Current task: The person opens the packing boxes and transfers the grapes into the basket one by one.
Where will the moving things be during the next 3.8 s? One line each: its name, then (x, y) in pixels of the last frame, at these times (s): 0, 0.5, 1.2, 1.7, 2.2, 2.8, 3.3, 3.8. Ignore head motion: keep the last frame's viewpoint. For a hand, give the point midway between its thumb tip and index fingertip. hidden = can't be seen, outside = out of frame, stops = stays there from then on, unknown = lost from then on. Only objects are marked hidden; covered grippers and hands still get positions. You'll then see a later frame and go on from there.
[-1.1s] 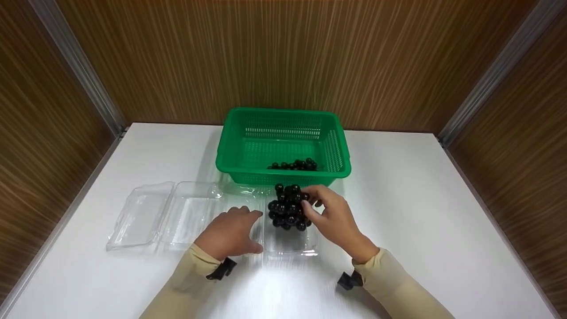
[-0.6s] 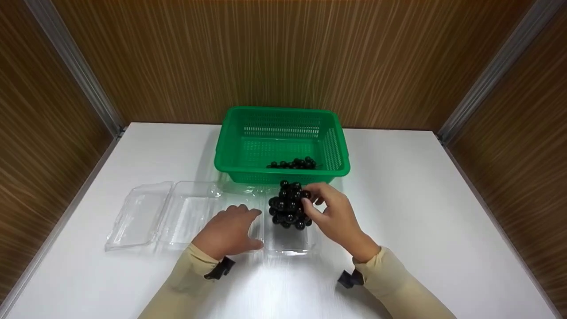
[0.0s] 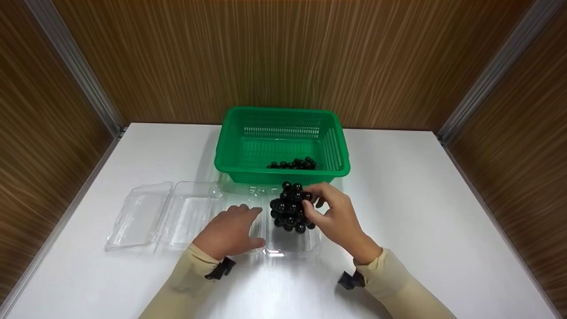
bunch of dark grapes: (291, 207) (291, 208) (292, 208) (292, 208) (293, 207) (293, 206) (297, 202) (299, 190)
left hand: (266, 224) (267, 224) (267, 222) (266, 217) (267, 211) (271, 204) (271, 194) (273, 189)
right hand: (309, 195) (308, 195) (309, 195) (309, 194) (309, 193) (310, 193) (315, 188) (318, 176)

